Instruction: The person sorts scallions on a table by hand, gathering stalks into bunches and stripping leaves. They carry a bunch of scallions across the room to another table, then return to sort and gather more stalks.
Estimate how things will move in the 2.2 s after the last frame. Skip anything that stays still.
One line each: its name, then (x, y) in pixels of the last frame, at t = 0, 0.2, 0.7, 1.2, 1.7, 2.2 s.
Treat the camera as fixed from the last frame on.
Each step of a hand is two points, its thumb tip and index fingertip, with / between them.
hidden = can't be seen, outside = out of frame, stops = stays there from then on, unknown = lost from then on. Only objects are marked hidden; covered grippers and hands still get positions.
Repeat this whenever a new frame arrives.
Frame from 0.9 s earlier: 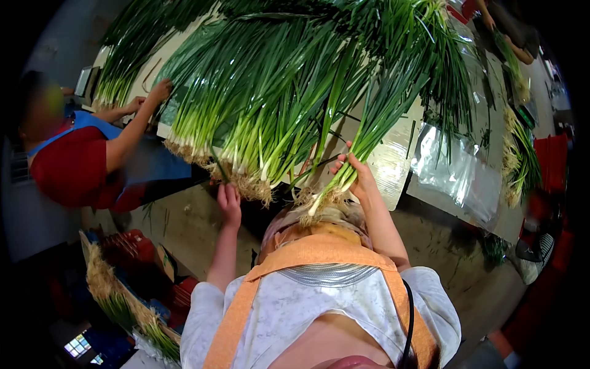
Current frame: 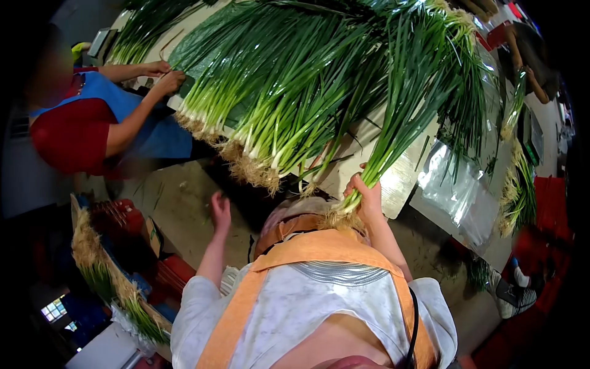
bunch of scallions: (392, 138) (386, 135) (379, 137) (379, 136) (364, 139) (364, 139)
single scallion stalk: hidden hidden (272, 90) (289, 98) (338, 130) (348, 132)
left hand: (226, 200)/(219, 193) (245, 160)/(243, 152) (253, 121)/(252, 112) (281, 132)/(285, 134) (311, 175)/(313, 174) (331, 166)/(326, 163)
right hand: (356, 175)/(360, 165) (355, 161)/(359, 156) (348, 164)/(352, 164) (347, 165)/(351, 163) (335, 161)/(333, 160) (334, 161)/(339, 157)

